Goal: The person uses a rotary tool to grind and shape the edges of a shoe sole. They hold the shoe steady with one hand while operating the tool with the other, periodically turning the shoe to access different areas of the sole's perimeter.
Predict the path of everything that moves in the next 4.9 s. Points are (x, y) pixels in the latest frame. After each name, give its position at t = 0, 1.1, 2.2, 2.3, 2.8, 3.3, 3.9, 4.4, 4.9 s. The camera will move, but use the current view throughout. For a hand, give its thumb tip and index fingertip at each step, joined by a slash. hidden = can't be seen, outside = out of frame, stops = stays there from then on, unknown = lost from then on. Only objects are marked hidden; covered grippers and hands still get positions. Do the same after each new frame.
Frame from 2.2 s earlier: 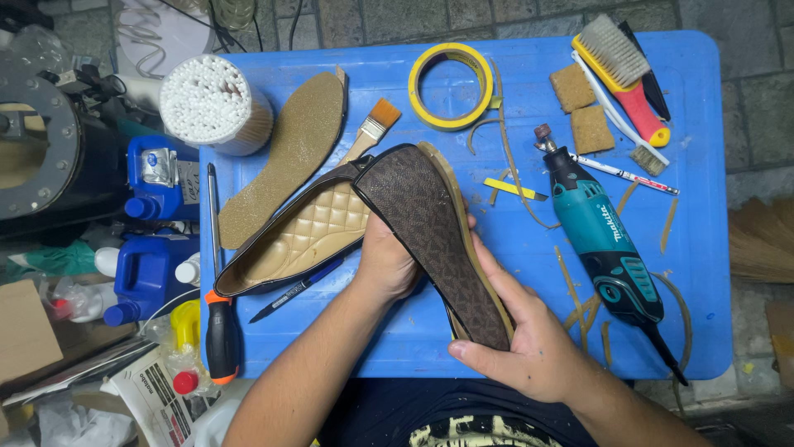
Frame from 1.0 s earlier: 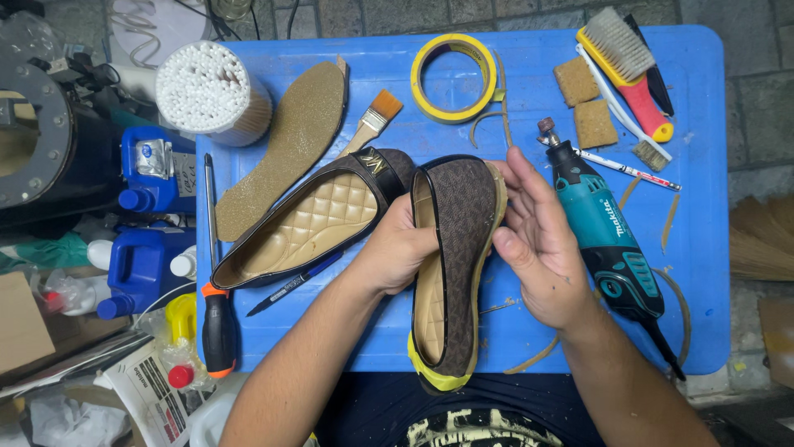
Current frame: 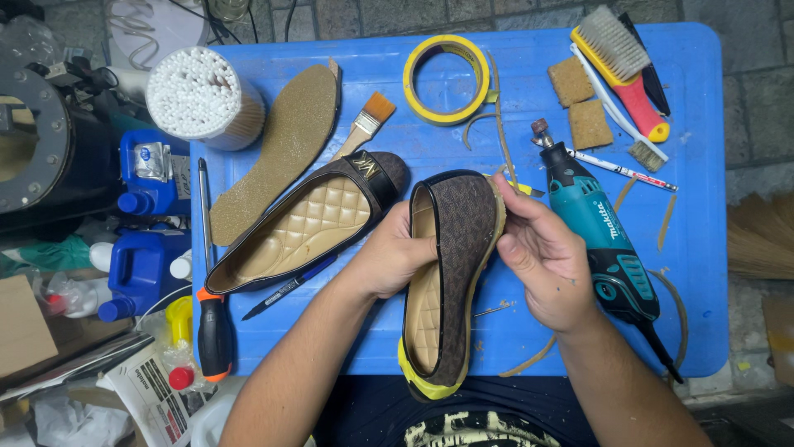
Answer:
brown flat shoe with tan sole attached by yellow tape: (449, 279) (454, 274) (462, 283) (462, 283) (465, 300) (414, 300) (438, 300) (528, 303) (572, 311)
teal and black Makita rotary tool: (598, 233) (598, 233) (655, 178) (653, 176) (594, 221) (587, 227) (637, 229) (761, 279) (698, 259)
left hand: (461, 241)/(471, 224) (451, 221)/(488, 187) (639, 309)/(604, 240) (628, 300)/(604, 234) (478, 229)/(449, 165) (407, 218)/(372, 178) (542, 227)/(539, 213) (642, 249)/(632, 230) (679, 249)/(663, 229)
right hand: (501, 242)/(501, 183) (514, 238)/(521, 175) (656, 138)/(615, 130) (652, 136)/(622, 113) (588, 201)/(550, 160) (592, 218)/(546, 177) (643, 241)/(592, 183) (703, 280)/(739, 255) (659, 264)/(684, 237)

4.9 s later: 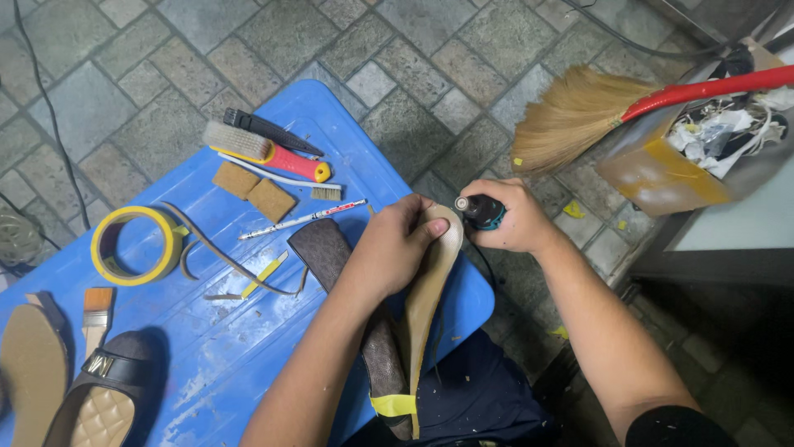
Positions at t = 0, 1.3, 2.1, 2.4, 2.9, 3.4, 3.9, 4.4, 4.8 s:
teal and black Makita rotary tool: (484, 212) (485, 223) (486, 226) (487, 227) (496, 224) (488, 225) (487, 229) (489, 233) (486, 225)
right hand: (468, 231)/(465, 201) (466, 241)/(465, 214) (467, 244)/(465, 217) (468, 245)/(464, 218) (477, 239)/(479, 214) (472, 244)/(473, 213) (471, 248)/(471, 216) (473, 249)/(474, 219) (468, 243)/(471, 213)

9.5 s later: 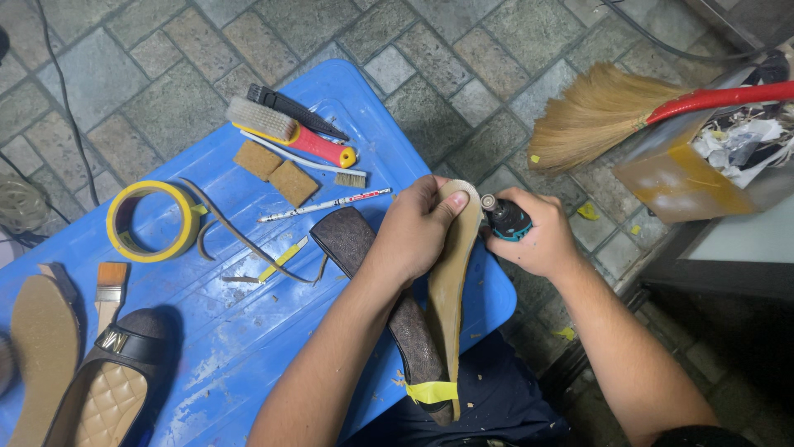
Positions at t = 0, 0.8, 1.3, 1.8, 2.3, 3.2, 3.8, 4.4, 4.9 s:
brown flat shoe with tan sole attached by yellow tape: (411, 317) (410, 317) (410, 317) (408, 318) (422, 305) stops
teal and black Makita rotary tool: (509, 219) (507, 217) (508, 225) (506, 226) (517, 204) (512, 207) stops
left hand: (463, 193)/(460, 195) (461, 194)/(459, 195) (462, 193)/(461, 195) (460, 194)/(460, 195) (463, 180)/(456, 175) (474, 185)/(457, 171) (474, 186)/(461, 173) stops
right hand: (486, 232)/(494, 205) (484, 232)/(492, 201) (489, 239)/(495, 209) (487, 239)/(494, 211) (497, 217)/(503, 190) (490, 223)/(497, 195) stops

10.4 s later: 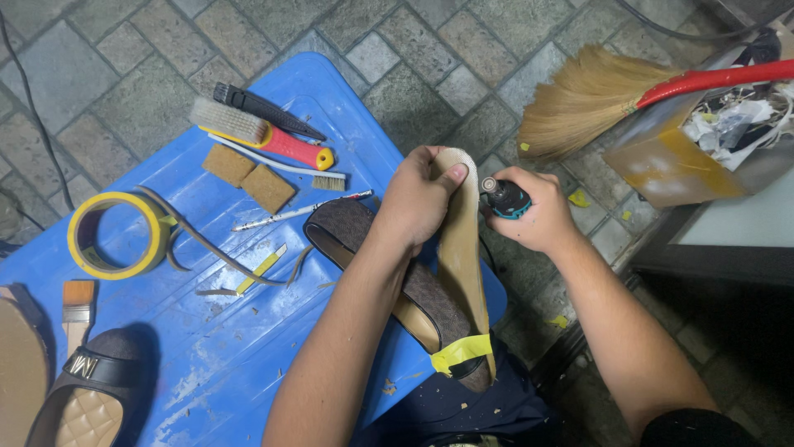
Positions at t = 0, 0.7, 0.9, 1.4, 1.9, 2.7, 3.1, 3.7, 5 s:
teal and black Makita rotary tool: (507, 199) (500, 200) (500, 193) (502, 206) (502, 210) (504, 212) (508, 209) (507, 213) (511, 219)
right hand: (487, 213)/(495, 183) (481, 217)/(488, 186) (480, 210)/(487, 179) (484, 222)/(488, 191) (481, 228)/(488, 195) (485, 229)/(492, 198) (487, 225)/(494, 194) (487, 231)/(493, 197) (488, 234)/(496, 202)

